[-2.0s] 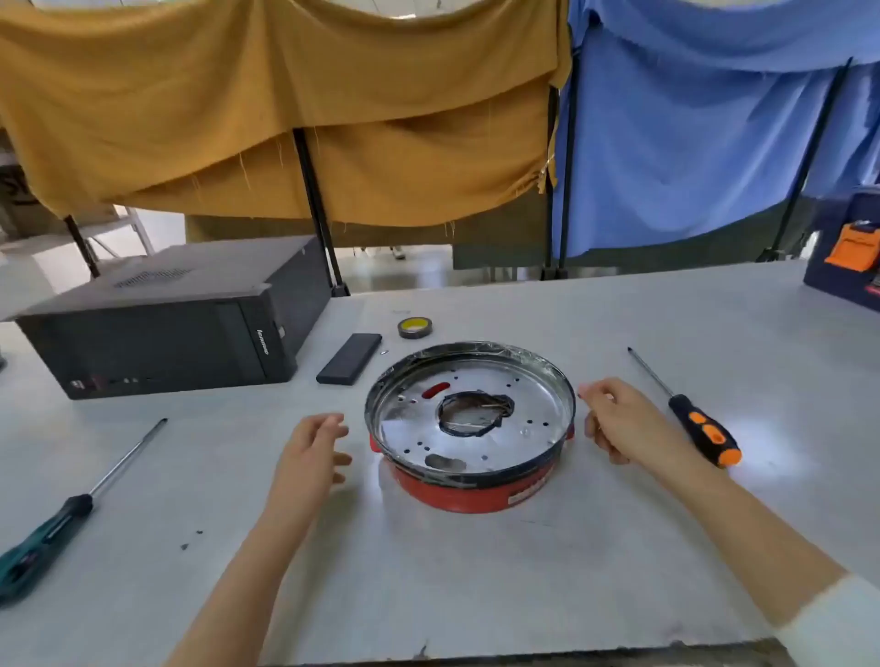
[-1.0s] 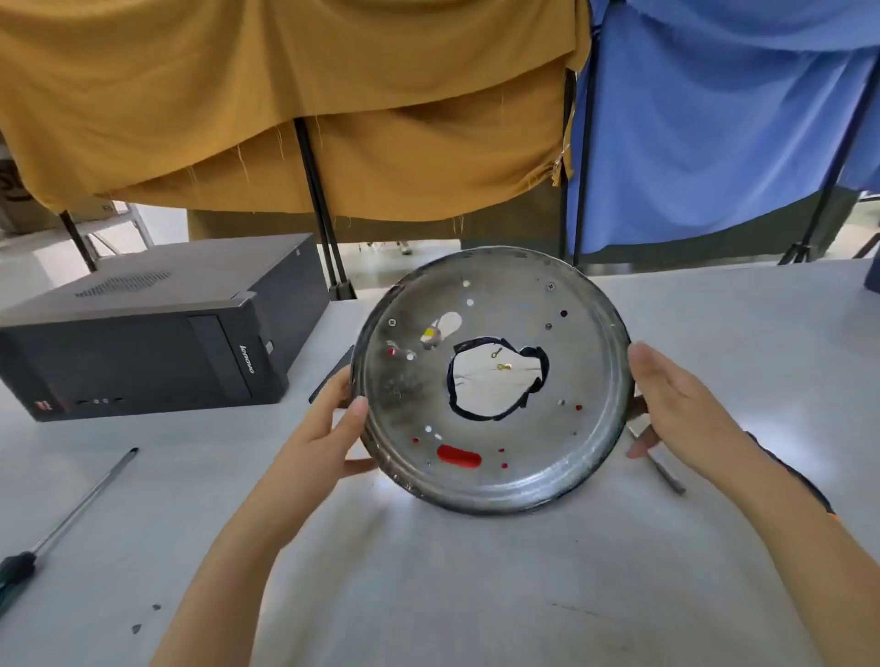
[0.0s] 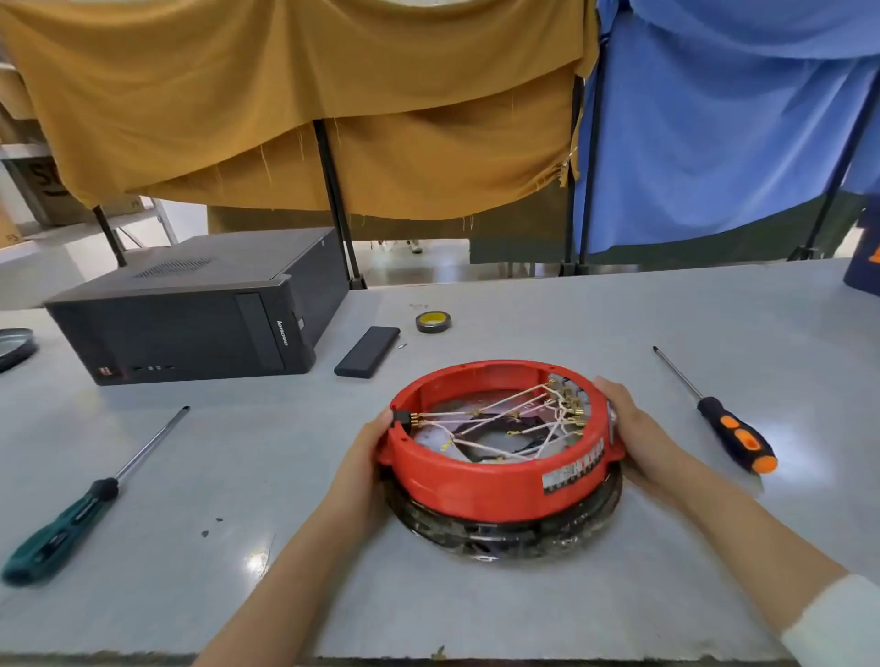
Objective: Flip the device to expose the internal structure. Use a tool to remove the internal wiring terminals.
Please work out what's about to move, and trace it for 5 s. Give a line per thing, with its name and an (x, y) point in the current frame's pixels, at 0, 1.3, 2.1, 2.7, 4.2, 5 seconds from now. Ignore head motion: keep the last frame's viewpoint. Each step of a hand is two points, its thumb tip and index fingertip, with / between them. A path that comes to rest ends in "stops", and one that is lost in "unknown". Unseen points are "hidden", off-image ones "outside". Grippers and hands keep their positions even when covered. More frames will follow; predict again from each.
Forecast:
round red and metal cooker base: (500, 457) (518, 481) (528, 489) (522, 494) (535, 493) (533, 497)
slim silver precision screwdriver: (636, 426) (636, 426) (630, 417) (542, 337) (509, 353) (499, 350)
left hand: (398, 412)/(431, 421) (447, 396)/(449, 367) (474, 384)/(482, 358) (462, 384)/(475, 353) (455, 381)/(470, 365) (456, 381)/(471, 365)
right hand: (588, 374)/(552, 396) (548, 389)/(530, 359) (634, 416)/(659, 427) (531, 337)/(528, 333) (489, 347)/(494, 356) (479, 343)/(484, 351)

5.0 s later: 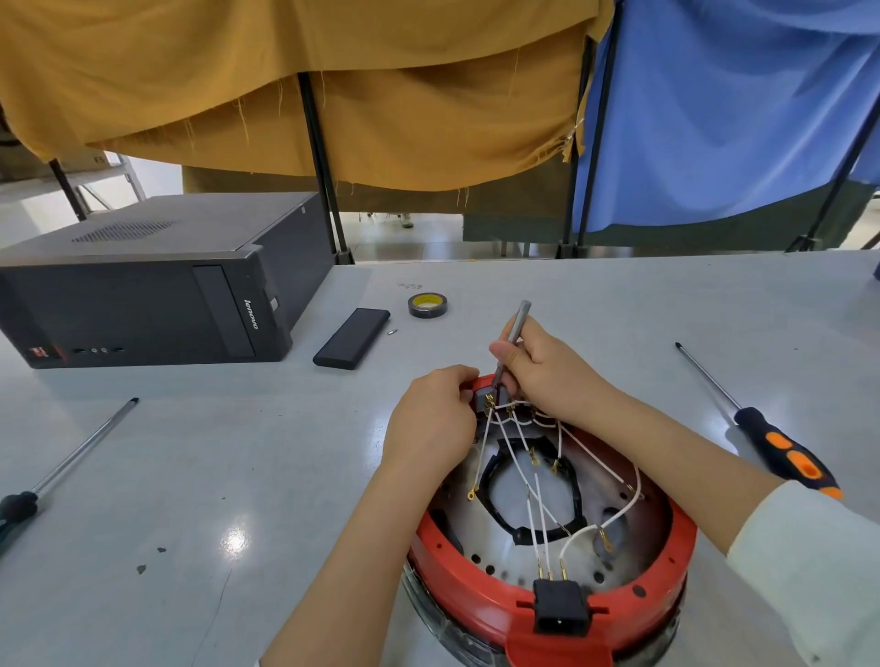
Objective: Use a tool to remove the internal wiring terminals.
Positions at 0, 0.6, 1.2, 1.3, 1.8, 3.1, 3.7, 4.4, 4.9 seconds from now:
slim silver precision screwdriver: (510, 347) (512, 354) (498, 344) (503, 344) (502, 342) (489, 346) (497, 345) (515, 343) (507, 348)
right hand: (488, 338)/(494, 348) (492, 344)/(498, 358) (478, 332)/(481, 337) (482, 333)/(483, 342) (482, 326)/(484, 340) (472, 330)/(480, 343) (478, 332)/(479, 344) (499, 330)/(499, 346) (489, 334)/(490, 349)

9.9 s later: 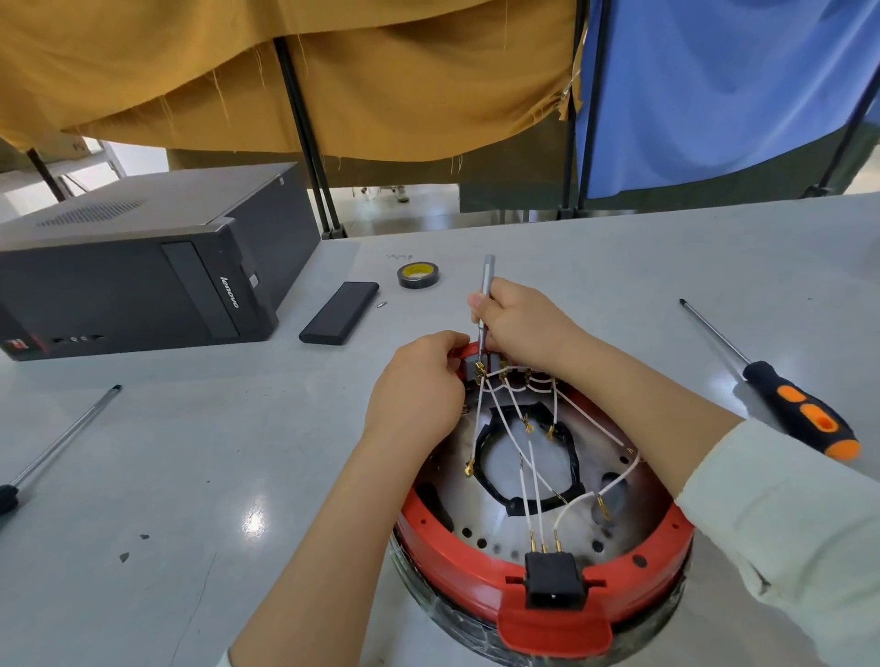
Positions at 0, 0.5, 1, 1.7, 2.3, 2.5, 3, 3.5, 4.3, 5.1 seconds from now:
slim silver precision screwdriver: (484, 307) (479, 307) (485, 305) (491, 296) (529, 299) (526, 304) (516, 312) (507, 304) (505, 305) (498, 308)
left hand: (444, 356)/(469, 329) (445, 356)/(468, 331) (445, 357)/(468, 329) (444, 353)/(466, 328) (475, 328)/(484, 332) (475, 330)/(483, 344) (475, 328)/(480, 344) (470, 335)/(481, 344) stops
right hand: (467, 290)/(470, 315) (462, 291)/(465, 313) (468, 287)/(471, 313) (478, 278)/(480, 306) (508, 290)/(511, 307) (504, 297)/(509, 314) (497, 306)/(501, 321) (485, 296)/(488, 305) (487, 296)/(493, 315) (480, 292)/(488, 318)

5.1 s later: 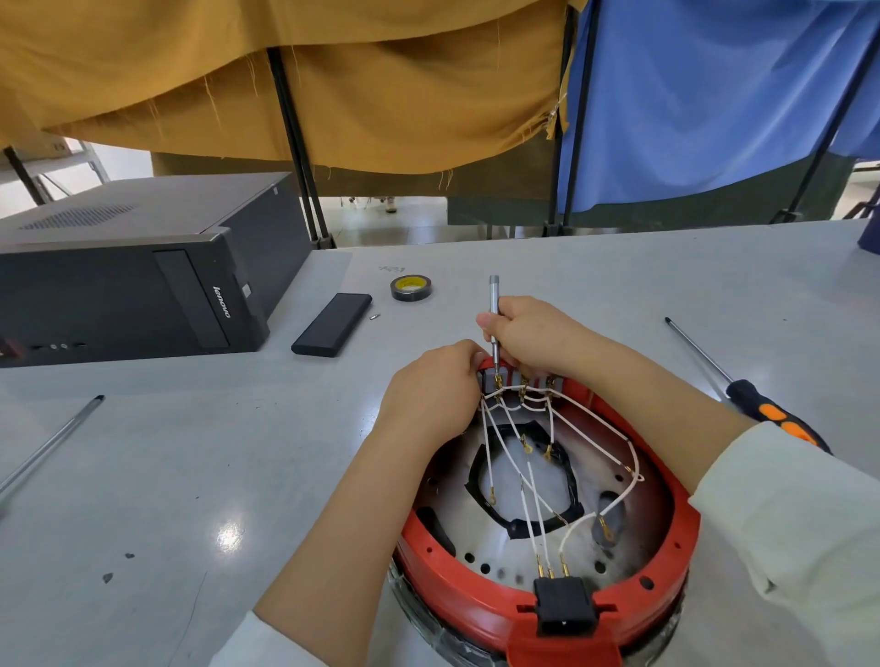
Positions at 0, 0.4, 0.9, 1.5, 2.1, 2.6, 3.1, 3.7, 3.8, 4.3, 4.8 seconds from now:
slim silver precision screwdriver: (495, 325) (503, 320) (492, 328) (520, 320) (504, 327) (514, 322) (508, 328) (540, 304) (539, 318) (524, 335) (505, 328)
left hand: (467, 353)/(477, 360) (468, 354)/(481, 357) (465, 352)/(475, 360) (464, 355)/(481, 356) (467, 352)/(479, 352) (464, 355)/(480, 354) (465, 354)/(479, 352) (461, 359)/(468, 366) (461, 369)/(461, 375) (487, 351)/(491, 373) (484, 351)/(487, 372)
right hand: (477, 308)/(485, 334) (487, 308)/(490, 327) (477, 312)/(487, 338) (509, 304)/(506, 328) (490, 311)/(495, 339) (499, 306)/(501, 333) (490, 312)/(494, 340) (527, 287)/(523, 311) (522, 304)/(520, 326) (505, 326)/(510, 345) (482, 313)/(490, 336)

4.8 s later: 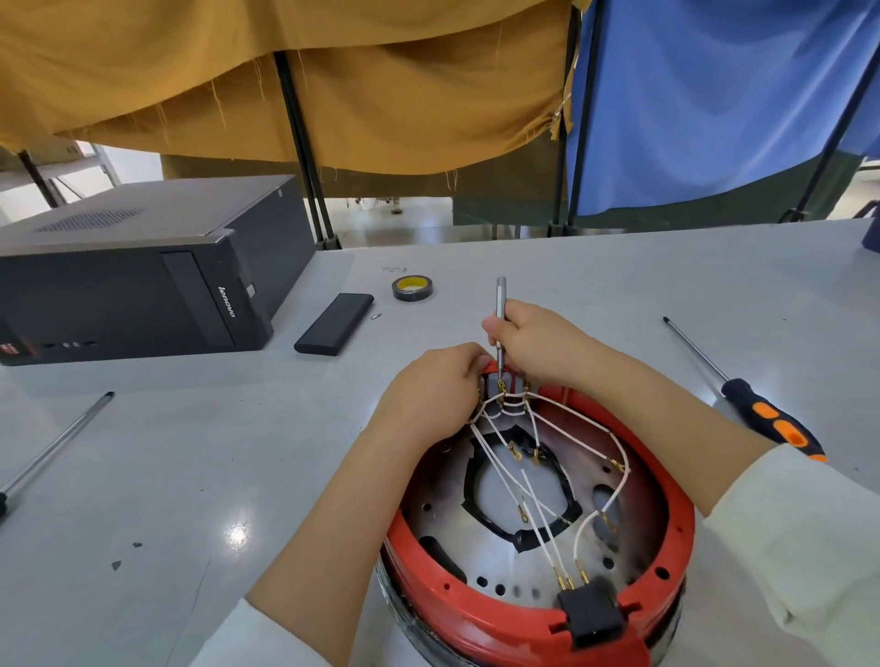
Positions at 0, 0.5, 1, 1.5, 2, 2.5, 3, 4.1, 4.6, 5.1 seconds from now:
slim silver precision screwdriver: (500, 327) (504, 325) (518, 316) (517, 328) (514, 327) (511, 327) (510, 330) (528, 335) (516, 327) (525, 324)
right hand: (479, 313)/(486, 335) (487, 316)/(491, 336) (505, 303)/(505, 327) (500, 314)/(501, 338) (496, 310)/(500, 337) (495, 310)/(497, 335) (495, 311)/(499, 340) (510, 326)/(511, 346) (496, 318)/(501, 336) (511, 310)/(510, 334)

